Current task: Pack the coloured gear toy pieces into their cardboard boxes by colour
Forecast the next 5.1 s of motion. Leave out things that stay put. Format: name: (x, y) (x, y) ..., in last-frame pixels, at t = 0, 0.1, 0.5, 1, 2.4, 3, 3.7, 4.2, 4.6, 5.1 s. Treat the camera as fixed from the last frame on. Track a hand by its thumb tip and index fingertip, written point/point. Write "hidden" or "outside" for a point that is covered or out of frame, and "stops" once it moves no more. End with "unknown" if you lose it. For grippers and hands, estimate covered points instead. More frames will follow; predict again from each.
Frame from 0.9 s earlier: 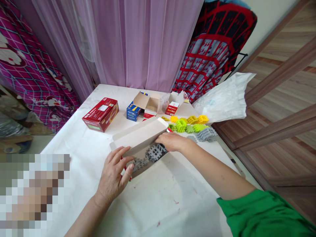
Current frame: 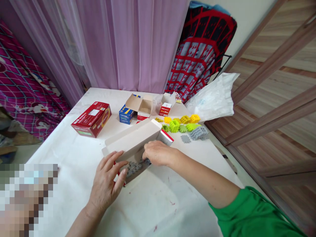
flat grey gear tile: (186, 139) (186, 139) (185, 138) (185, 141) (160, 146) stops
stack of grey gear pieces: (202, 132) (202, 132) (202, 132) (202, 132) (202, 132) (202, 132) (153, 145) (136, 164) (133, 168) (134, 169)
left hand: (124, 169)/(128, 164) (124, 170)/(128, 164) (124, 170)/(128, 163) (124, 170)/(128, 163) (125, 170)/(128, 164) (124, 169)/(128, 163) (126, 169)/(121, 152) stops
right hand: (151, 158)/(144, 162) (153, 153)/(145, 157) (184, 138)/(186, 137) (183, 144)/(186, 141) (201, 128)/(207, 124) (198, 132)/(204, 127) (153, 151)/(150, 137) (139, 173)/(127, 160) (139, 174)/(125, 165) (145, 162)/(127, 160)

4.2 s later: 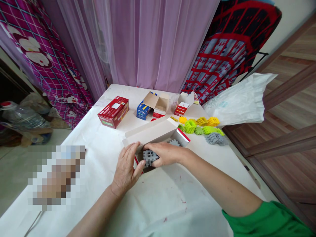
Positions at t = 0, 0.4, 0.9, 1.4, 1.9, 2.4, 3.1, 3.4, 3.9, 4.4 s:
stack of grey gear pieces: (216, 138) (216, 138) (216, 138) (216, 138) (216, 138) (215, 135) (196, 130) (172, 142) (163, 149) (164, 150)
right hand: (153, 165)/(143, 152) (153, 166)/(140, 156) (160, 157)/(142, 152) (199, 129)/(194, 127) (220, 136)/(224, 133) (211, 135)/(219, 131) (192, 134)/(192, 124) (171, 147)/(167, 136) (162, 155)/(163, 146) (166, 154)/(164, 146)

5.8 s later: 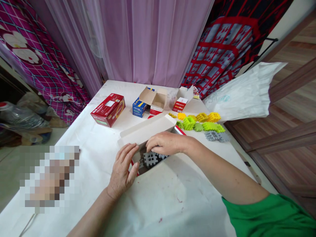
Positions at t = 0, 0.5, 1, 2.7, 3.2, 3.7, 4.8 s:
stack of grey gear pieces: (151, 159) hidden hidden (160, 153) (160, 153) (160, 153) hidden
stack of grey gear pieces: (223, 137) (223, 137) (223, 137) hidden (224, 138) (212, 133) (151, 158)
left hand: (137, 163)/(138, 148) (136, 163)/(138, 149) (136, 162)/(138, 148) (135, 162)/(138, 147) (135, 162)/(138, 147) (137, 161)/(133, 145) (140, 166)/(132, 146)
right hand: (152, 150)/(146, 156) (146, 163)/(148, 164) (152, 160)/(151, 162) unknown

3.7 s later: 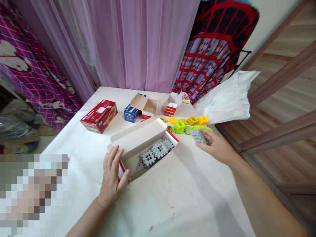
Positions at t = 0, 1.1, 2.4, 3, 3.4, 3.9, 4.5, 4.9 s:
stack of grey gear pieces: (198, 136) (140, 164) (134, 174) (134, 171) (135, 168) (135, 168) (132, 170) (133, 173)
right hand: (194, 143)/(195, 131) (141, 162)/(139, 162) (132, 172)/(129, 170) (133, 167)/(130, 167) (143, 164)/(144, 168) (147, 169)/(145, 173) (135, 166)/(131, 168) (134, 173)/(129, 167)

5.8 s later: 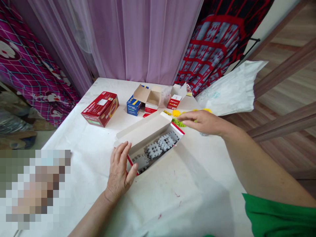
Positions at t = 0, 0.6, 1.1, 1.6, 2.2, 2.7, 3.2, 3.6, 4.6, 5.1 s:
stack of grey gear pieces: (204, 131) (204, 129) (204, 130) (202, 130) (157, 143) (143, 158) (152, 148) (153, 150) (144, 160) (141, 163)
right hand: (183, 123)/(176, 122) (204, 129)/(210, 127) (200, 133)/(206, 128) (199, 133)/(205, 130) (156, 150)/(155, 137) (139, 166)/(145, 155) (152, 148)/(155, 138) (152, 154)/(159, 144) (146, 156)/(139, 155) (138, 160)/(136, 158)

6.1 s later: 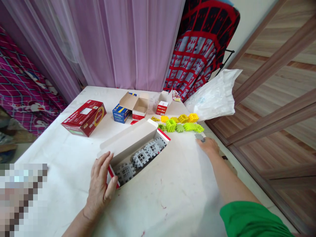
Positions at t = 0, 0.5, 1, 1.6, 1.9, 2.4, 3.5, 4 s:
flat grey gear tile: (200, 138) (137, 159) (127, 163) (162, 137) (160, 139) (160, 140) (159, 143) (154, 146)
right hand: (197, 139)/(203, 141) (141, 166)/(147, 154) (131, 169)/(139, 156) (164, 142)/(167, 135) (160, 144)/(163, 139) (161, 144)/(164, 137) (165, 138)/(163, 140) (159, 152)/(148, 147)

